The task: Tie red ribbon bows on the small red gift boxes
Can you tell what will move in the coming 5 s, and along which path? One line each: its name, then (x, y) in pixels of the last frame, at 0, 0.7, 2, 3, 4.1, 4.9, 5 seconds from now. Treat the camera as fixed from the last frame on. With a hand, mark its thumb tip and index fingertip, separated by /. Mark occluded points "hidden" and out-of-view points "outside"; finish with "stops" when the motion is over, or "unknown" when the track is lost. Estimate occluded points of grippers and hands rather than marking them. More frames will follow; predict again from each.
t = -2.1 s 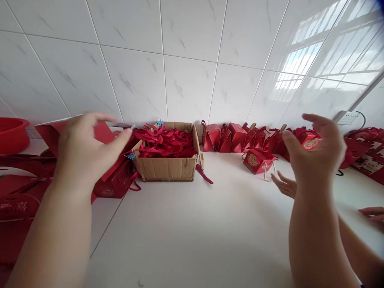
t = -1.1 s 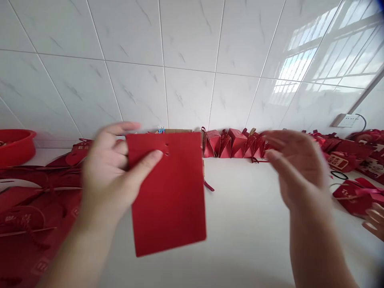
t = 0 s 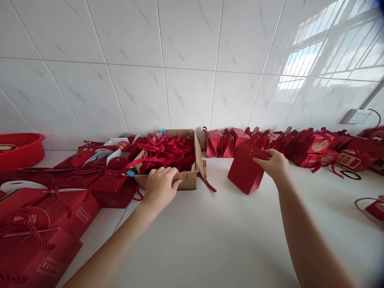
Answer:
plain red gift box: (247, 169) (234, 163) stops
open cardboard box: (169, 166) (159, 163) (155, 168) (157, 165) stops
bunch of red ribbons: (167, 152) (167, 152) (169, 144) (159, 156) (166, 155) (165, 156) (163, 156)
left hand: (178, 178)/(177, 179) (174, 206)/(177, 201) (175, 213)/(176, 205) stops
right hand: (254, 158)/(260, 155) (176, 186)/(162, 187) (182, 124)/(179, 122) (155, 174)/(162, 156) (184, 182)/(180, 179) (178, 187)/(178, 184) (177, 183)/(179, 181)

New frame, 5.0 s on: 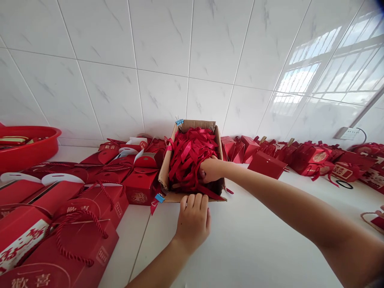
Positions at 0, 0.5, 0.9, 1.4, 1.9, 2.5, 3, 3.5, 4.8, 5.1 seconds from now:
open cardboard box: (193, 162) (193, 162) (195, 162) (207, 165) (211, 159) stops
gold handle strap: hidden (209, 167) (219, 157) (241, 142) (243, 144) (234, 137) (228, 134) (229, 135) (268, 173) (276, 178)
left hand: (205, 208)/(206, 199) (205, 206)/(207, 197) (204, 201)/(206, 193) (211, 174)/(210, 166) (248, 154)/(246, 160) (248, 148)/(244, 158) (244, 146)/(247, 154) (247, 147)/(247, 156) (249, 156)/(250, 151) (251, 159)/(256, 159)
right hand: (205, 182)/(206, 180) (225, 156)/(228, 155) (235, 158)/(229, 161) (261, 144)/(260, 138) (255, 151)/(261, 143) (245, 155)/(248, 146) (245, 150)/(247, 144) (249, 147)/(250, 144) (260, 153)/(258, 151) (262, 158)/(257, 154)

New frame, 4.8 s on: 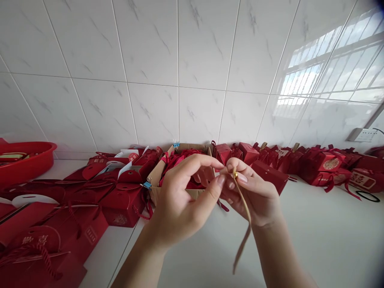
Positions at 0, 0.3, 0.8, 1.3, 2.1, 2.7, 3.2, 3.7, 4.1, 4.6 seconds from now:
plain red gift box: (271, 177) (271, 177) (271, 177) (271, 177) (271, 177) (271, 177) (271, 177) (262, 185) (259, 182) (259, 202)
gold handle strap: (245, 206) (254, 216) (258, 216) (265, 216) (237, 207) (234, 194) (245, 178) hidden hidden hidden
left hand: (221, 179)/(223, 174) (223, 185)/(228, 185) (220, 183)/(227, 186) (226, 188)/(234, 191) (214, 177)/(216, 183) (213, 175)/(218, 175) (220, 174)/(225, 180) (213, 172)/(219, 151) (192, 159)/(193, 147) (221, 177)/(213, 151)
right hand: (237, 175)/(234, 173) (237, 184)/(233, 177) (236, 182)/(234, 175) (242, 184)/(238, 181) (222, 183)/(219, 173) (224, 176)/(215, 169) (226, 173)/(219, 170) (271, 179)/(270, 181) (267, 178)/(263, 179) (274, 190)/(267, 190)

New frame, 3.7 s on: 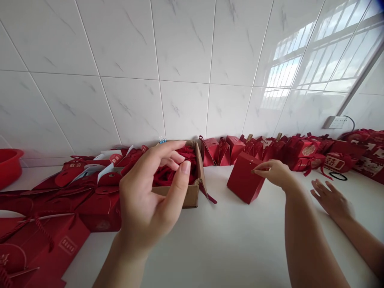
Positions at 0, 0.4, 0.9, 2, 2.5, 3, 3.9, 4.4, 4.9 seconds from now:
plain red gift box: (246, 177) (243, 174) (237, 194) (219, 209) (199, 188) (200, 234) (197, 233) (195, 217) (195, 215)
gold handle strap: hidden hidden hidden hidden (261, 193) (259, 206) (255, 236) (245, 208) (251, 204)
left hand: (185, 170)/(188, 147) (162, 157)/(162, 144) (198, 173)/(190, 147) (204, 173)/(202, 168) (191, 159)/(188, 164) (210, 180)/(201, 188) (210, 182)/(201, 189) (206, 174)/(206, 172) (208, 185)/(209, 176)
right hand: (254, 170)/(253, 172) (251, 169)/(247, 170) (250, 181)/(245, 181) (222, 178)/(215, 181) (237, 171)/(232, 173) (223, 182)/(216, 183) (225, 180)/(220, 199) (230, 172)/(208, 176) (224, 172)/(212, 190)

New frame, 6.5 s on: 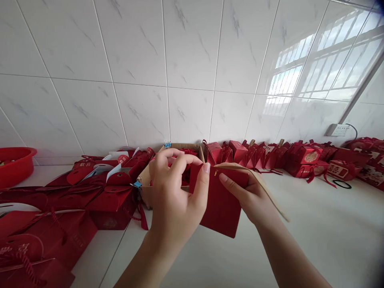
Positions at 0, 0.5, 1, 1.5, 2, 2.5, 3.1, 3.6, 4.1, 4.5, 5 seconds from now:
plain red gift box: (221, 202) (223, 187) (236, 212) (230, 220) (230, 223) (230, 221) (225, 218) (225, 215) (227, 216) (229, 214) (224, 226)
gold handle strap: (252, 174) (251, 203) (238, 180) (225, 172) (226, 172) (223, 170) (223, 170) (224, 169) (226, 172) (225, 169) (217, 170)
left hand: (204, 166)/(201, 169) (268, 232)/(263, 245) (228, 192)/(231, 192) (217, 180)/(220, 180) (216, 179)/(219, 177) (213, 176)/(216, 175) (215, 175)/(217, 175) (216, 177)/(217, 176) (218, 186)/(217, 176) (216, 177)/(210, 171) (223, 178)/(219, 178)
right hand: (220, 174)/(214, 170) (228, 188)/(222, 180) (231, 184)/(224, 179) (220, 186)/(214, 184) (221, 183)/(221, 190) (221, 183)/(224, 193) (215, 189)/(211, 181) (218, 190)/(214, 187) (220, 190)/(212, 184) (219, 190)/(218, 191) (214, 198)/(210, 194)

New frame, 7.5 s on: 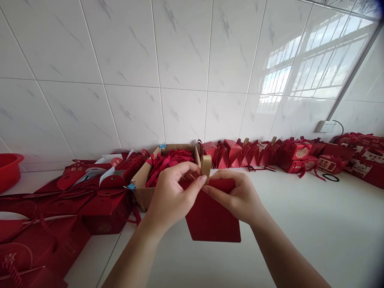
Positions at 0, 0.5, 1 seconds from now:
plain red gift box: (212, 210) (237, 204) (241, 178)
gold handle strap: (206, 166) (230, 157) (249, 158)
left hand: (206, 176)/(204, 179) (176, 154)/(177, 160) (146, 151)/(150, 157)
right hand: (205, 187)/(205, 189) (229, 169)/(227, 171) (245, 160)/(247, 157)

